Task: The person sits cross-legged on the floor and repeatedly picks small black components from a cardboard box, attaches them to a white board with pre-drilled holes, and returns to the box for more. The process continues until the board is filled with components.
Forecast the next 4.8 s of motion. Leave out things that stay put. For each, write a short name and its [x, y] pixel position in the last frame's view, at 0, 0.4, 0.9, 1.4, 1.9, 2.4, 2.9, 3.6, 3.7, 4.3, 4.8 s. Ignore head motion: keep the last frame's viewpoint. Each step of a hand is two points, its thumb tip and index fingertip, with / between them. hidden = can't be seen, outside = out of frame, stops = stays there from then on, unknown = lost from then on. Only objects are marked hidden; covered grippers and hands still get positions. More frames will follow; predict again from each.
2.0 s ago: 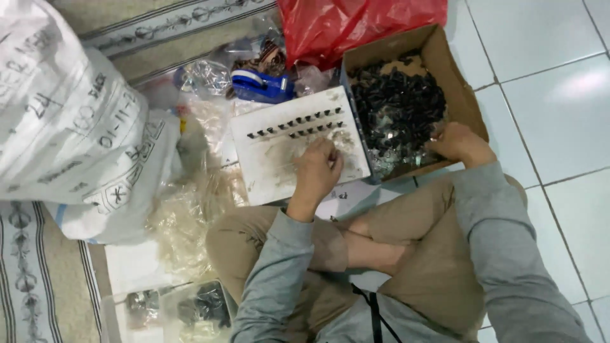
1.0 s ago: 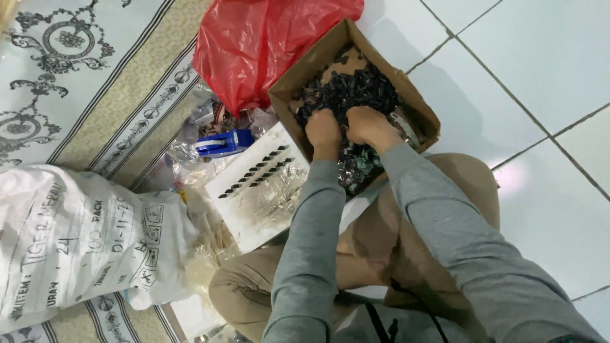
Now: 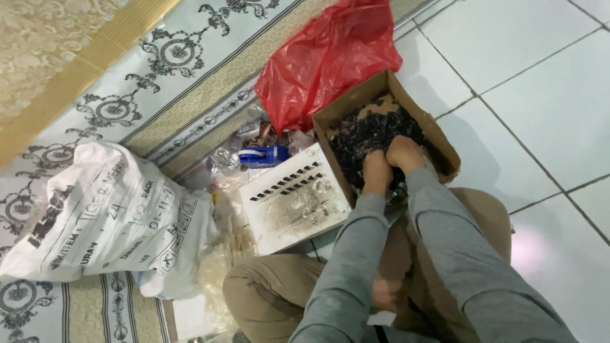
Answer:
small black component: hidden [374, 148] [278, 186] [296, 178] [295, 178] [295, 183] [295, 181] [275, 190] [277, 190] [279, 191] [284, 191]
left hand: [382, 164]/[383, 162] [370, 148]/[372, 145] [275, 190]/[277, 183] [287, 181]/[287, 176] [284, 183]/[284, 177] [284, 186]/[283, 179] [284, 186]/[282, 179] [280, 222]/[274, 203] [284, 219]/[276, 199] [293, 210]/[282, 192] [282, 217]/[282, 214]
right hand: [392, 154]/[395, 158] [381, 131]/[381, 133] [338, 148]/[339, 143] [298, 176]/[295, 172] [294, 177]/[294, 174] [294, 184]/[291, 181] [293, 181]/[294, 175] [274, 195]/[271, 192] [275, 195]/[272, 192] [278, 197]/[274, 193] [292, 182]/[289, 176]

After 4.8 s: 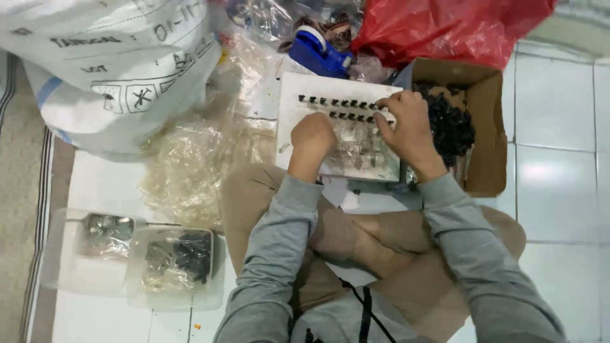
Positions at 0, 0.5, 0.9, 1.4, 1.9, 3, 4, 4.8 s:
small black component: hidden hidden hidden hidden [438, 130] [425, 133] [415, 128] [417, 127]
left hand: [326, 143]/[323, 139] [369, 118]/[364, 111] [424, 138]/[424, 137] [414, 131]/[412, 128] [443, 136]/[440, 130] [434, 137]/[431, 132] [414, 132]/[414, 126] [414, 131]/[414, 125]
right hand: [376, 115]/[379, 108] [457, 170]/[460, 164] [429, 138]/[427, 131] [435, 136]/[431, 131] [445, 138]/[442, 139] [468, 122]/[469, 112] [424, 132]/[425, 125] [424, 132]/[426, 121]

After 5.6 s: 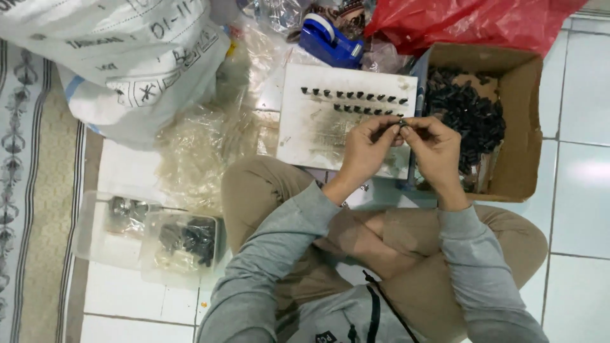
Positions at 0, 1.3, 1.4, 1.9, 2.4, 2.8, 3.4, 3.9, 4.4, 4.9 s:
small black component: [401, 123] [327, 104] [327, 107] [331, 116] stops
small black component: hidden hidden hidden hidden hidden hidden hidden [478, 146] [392, 146] [393, 136]
left hand: [399, 129]/[403, 120] [328, 146]/[317, 115] [328, 146]/[317, 116] [361, 127]/[356, 130] [459, 169]/[452, 165] [449, 155]/[444, 153] [450, 146]/[446, 147] [475, 137]/[481, 144] [388, 146]/[393, 142] [385, 138]/[389, 132]
right hand: [401, 128]/[404, 121] [329, 113]/[326, 106] [330, 115]/[327, 106] [457, 138]/[459, 129] [490, 157]/[482, 149] [467, 151]/[462, 150] [460, 147]/[458, 146] [483, 128]/[486, 128] [427, 142]/[432, 131] [404, 140]/[408, 134]

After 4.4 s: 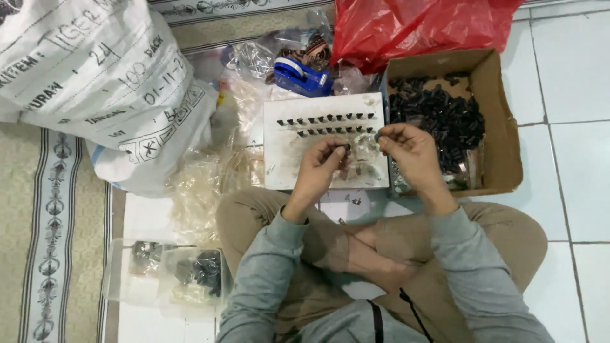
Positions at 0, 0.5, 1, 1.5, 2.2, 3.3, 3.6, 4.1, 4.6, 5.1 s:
small black component: [345, 149] [346, 140] [348, 141] [347, 147] [347, 140] [291, 133] [292, 131] [299, 142] stops
left hand: [341, 149]/[347, 145] [338, 143]/[341, 137] [340, 143]/[343, 136] [341, 146]/[344, 139] [341, 143]/[344, 135] [289, 169]/[283, 141] [289, 165]/[285, 141] [291, 151]/[279, 142] [397, 163]/[400, 154] [443, 158]/[441, 153]
right hand: [380, 140]/[383, 130] [356, 142]/[359, 136] [355, 142]/[357, 138] [351, 148]/[350, 143] [361, 139]/[359, 132] [295, 136]/[294, 132] [297, 135]/[295, 132] [316, 137]/[314, 130] [466, 145]/[466, 141] [451, 156]/[448, 154]

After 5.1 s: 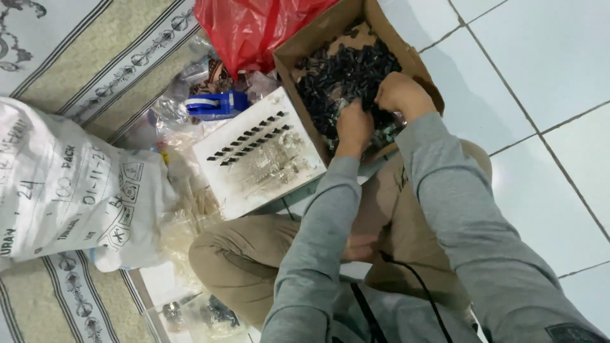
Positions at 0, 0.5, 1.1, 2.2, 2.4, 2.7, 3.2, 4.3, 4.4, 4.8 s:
small black component: hidden hidden hidden [336, 99] [336, 99] [338, 99] [337, 97] [249, 172] [251, 171] [242, 177]
left hand: [365, 113]/[363, 107] [371, 113]/[363, 108] [374, 110]/[373, 108] [329, 101]/[333, 95] [330, 101]/[333, 95] [333, 100]/[337, 96] [333, 99]/[334, 93] [237, 185]/[238, 176] [239, 184]/[238, 176] [232, 189]/[231, 180]
right hand: [379, 103]/[378, 102] [374, 102]/[380, 108] [373, 109]/[380, 109] [363, 96]/[363, 101] [365, 95]/[362, 98] [363, 99]/[359, 101] [352, 99]/[345, 99] [246, 180]/[243, 175] [237, 185]/[233, 181] [228, 190]/[224, 189]

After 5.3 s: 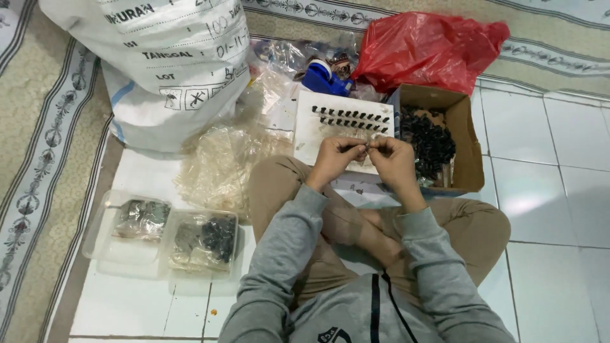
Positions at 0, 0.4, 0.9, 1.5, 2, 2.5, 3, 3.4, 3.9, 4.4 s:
small black component: [367, 146] [377, 162] [386, 162] [372, 153] [314, 121] [308, 121] [313, 127] stops
left hand: [364, 147]/[367, 140] [378, 165]/[381, 159] [381, 162]/[381, 154] [367, 155]/[367, 148] [315, 138]/[303, 124] [312, 137]/[305, 123] [315, 137]/[303, 124] [411, 149]/[414, 143] [418, 170]/[417, 164] [418, 158]/[418, 158]
right hand: [371, 150]/[370, 145] [383, 166]/[382, 159] [391, 168]/[392, 160] [376, 157]/[376, 149] [317, 123]/[315, 119] [312, 125]/[310, 121] [340, 124]/[339, 117] [443, 154]/[441, 148] [435, 155]/[431, 161] [425, 159]/[422, 164]

